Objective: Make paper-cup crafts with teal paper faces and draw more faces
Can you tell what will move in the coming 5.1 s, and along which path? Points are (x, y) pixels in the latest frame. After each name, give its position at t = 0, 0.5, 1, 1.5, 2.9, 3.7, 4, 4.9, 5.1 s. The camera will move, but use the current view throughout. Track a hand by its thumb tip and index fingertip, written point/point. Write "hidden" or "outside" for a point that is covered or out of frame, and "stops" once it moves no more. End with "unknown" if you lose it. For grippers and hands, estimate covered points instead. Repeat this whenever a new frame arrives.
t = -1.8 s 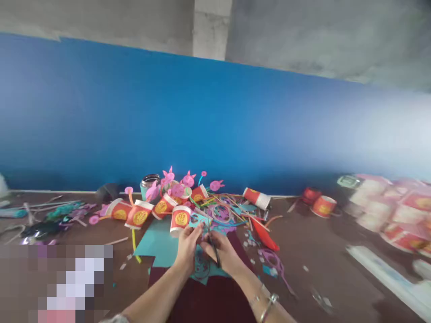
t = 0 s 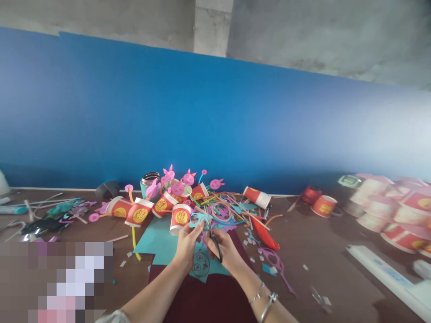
left hand: (205, 223)/(205, 225) (205, 223)/(204, 226) (204, 222)/(202, 229) (206, 222)/(205, 233) (202, 220)/(200, 234) (202, 220)/(200, 234) (203, 220)/(203, 230) stops

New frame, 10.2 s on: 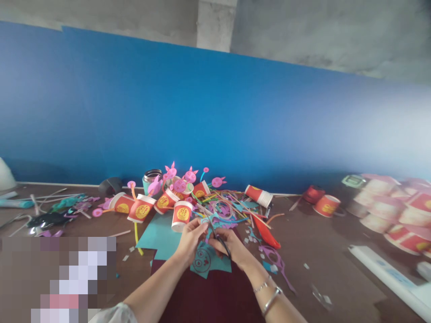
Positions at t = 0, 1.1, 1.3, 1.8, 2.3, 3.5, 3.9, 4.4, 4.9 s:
right hand: (207, 242)/(212, 245) (206, 243)/(212, 245) (206, 244)/(212, 245) (206, 242)/(213, 245) (207, 244)/(212, 244) (210, 245)/(212, 233) stops

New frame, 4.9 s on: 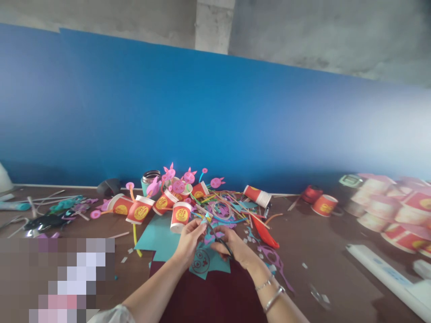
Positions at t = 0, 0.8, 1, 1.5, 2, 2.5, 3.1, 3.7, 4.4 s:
black-handled scissors: (215, 237) (216, 237) (217, 237) (226, 228) (229, 227) (229, 228) (225, 226) stops
small teal paper cutout: (203, 222) (204, 222) (205, 223) (206, 226) (191, 238) hidden hidden (197, 241) (196, 244)
teal paper piece with large drawn face: (200, 261) (200, 261) (200, 261) (200, 261) (200, 261) (200, 265) (206, 270) (205, 292) (206, 293)
left hand: (208, 223)/(204, 231) (209, 224)/(205, 229) (209, 225)/(205, 230) (208, 224)/(206, 225) (191, 240)/(195, 233) (200, 263)/(197, 251) (203, 258)/(198, 261) (186, 248)/(195, 247) (208, 277)/(208, 269)
right hand: (209, 246)/(212, 236) (210, 244)/(212, 235) (211, 245)/(214, 238) (219, 228)/(223, 228) (222, 223)/(227, 224) (221, 223)/(226, 225) (221, 232)/(222, 221) (227, 237)/(224, 223) (223, 231)/(224, 221)

